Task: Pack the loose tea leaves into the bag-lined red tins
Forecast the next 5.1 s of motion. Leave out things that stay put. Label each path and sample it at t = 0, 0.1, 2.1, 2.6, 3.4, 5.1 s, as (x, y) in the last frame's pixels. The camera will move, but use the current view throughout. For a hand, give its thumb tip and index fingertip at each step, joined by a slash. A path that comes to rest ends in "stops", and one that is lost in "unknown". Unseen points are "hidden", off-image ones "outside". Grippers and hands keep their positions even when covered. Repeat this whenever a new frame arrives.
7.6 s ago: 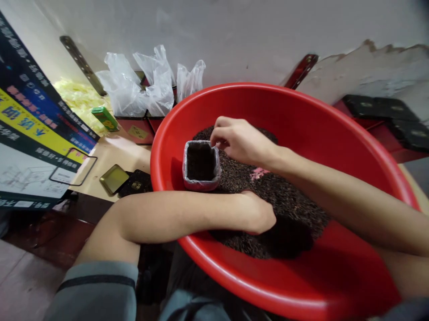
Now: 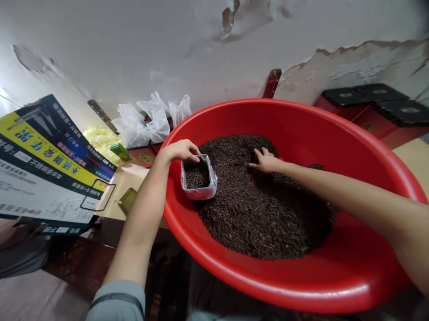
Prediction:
loose dark tea leaves: hidden (253, 165) (245, 197) (245, 197) (245, 197) (234, 153)
left hand: (197, 162)/(200, 160) (195, 161)/(199, 160) (190, 162)/(193, 161) (194, 161)/(198, 162) (206, 157)/(199, 163) (205, 158)/(200, 162)

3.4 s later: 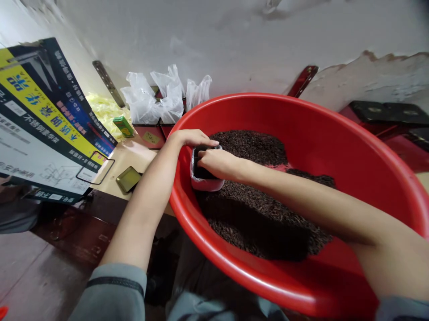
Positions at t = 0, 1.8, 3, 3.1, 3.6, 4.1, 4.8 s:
loose dark tea leaves: (258, 198) (245, 149) (207, 157) (252, 197) (264, 156) (250, 166) (226, 135)
left hand: (219, 147)/(209, 153) (218, 148)/(210, 152) (210, 150)/(209, 152) (214, 149)/(209, 152) (219, 146)/(210, 152) (220, 147)/(211, 152) (215, 148)/(209, 151)
right hand: (205, 163)/(204, 170) (248, 128)/(245, 139) (203, 143)/(205, 153) (220, 126)/(216, 131) (270, 142)/(273, 146) (246, 152)/(247, 158) (227, 112)/(226, 123)

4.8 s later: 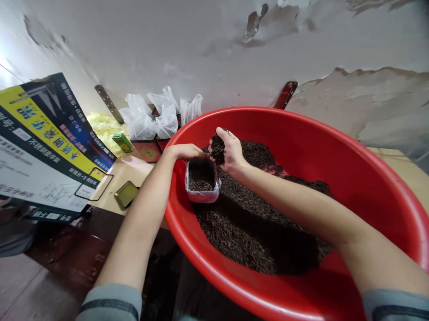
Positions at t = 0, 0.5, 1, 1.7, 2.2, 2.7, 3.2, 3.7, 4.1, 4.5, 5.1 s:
loose dark tea leaves: (217, 148) (201, 150) (240, 205) (246, 181) (241, 182) (236, 170) (204, 149) (201, 160) (258, 210) (247, 183) (239, 184)
right hand: (216, 128)/(217, 137) (187, 148)/(193, 149) (198, 152)/(199, 158) (239, 169)/(242, 174) (234, 171)/(237, 178) (232, 157)/(235, 169) (205, 123)/(204, 142) (194, 142)/(198, 152) (215, 146)/(214, 149) (239, 173)/(241, 174) (233, 175)/(236, 180)

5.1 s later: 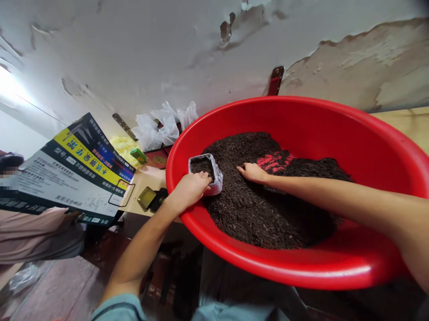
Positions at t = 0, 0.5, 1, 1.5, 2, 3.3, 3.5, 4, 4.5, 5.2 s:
loose dark tea leaves: (245, 175) (226, 152) (199, 156) (258, 194) (258, 194) (224, 148) (200, 151) (199, 164) (263, 195) (263, 195)
left hand: (206, 184)/(209, 183) (204, 184)/(210, 178) (193, 176)/(197, 172) (205, 181)/(204, 162) (213, 190)/(203, 165) (212, 183)/(209, 163) (192, 171)/(195, 157) (204, 183)/(196, 157) (218, 196)/(208, 166) (221, 193)/(210, 162)
right hand: (237, 167)/(242, 172) (215, 137)/(222, 148) (188, 142)/(193, 149) (205, 154)/(201, 155) (239, 169)/(244, 172) (218, 127)/(220, 143) (193, 129)/(197, 144) (192, 145)/(197, 161) (242, 171)/(244, 168) (236, 176)/(243, 180)

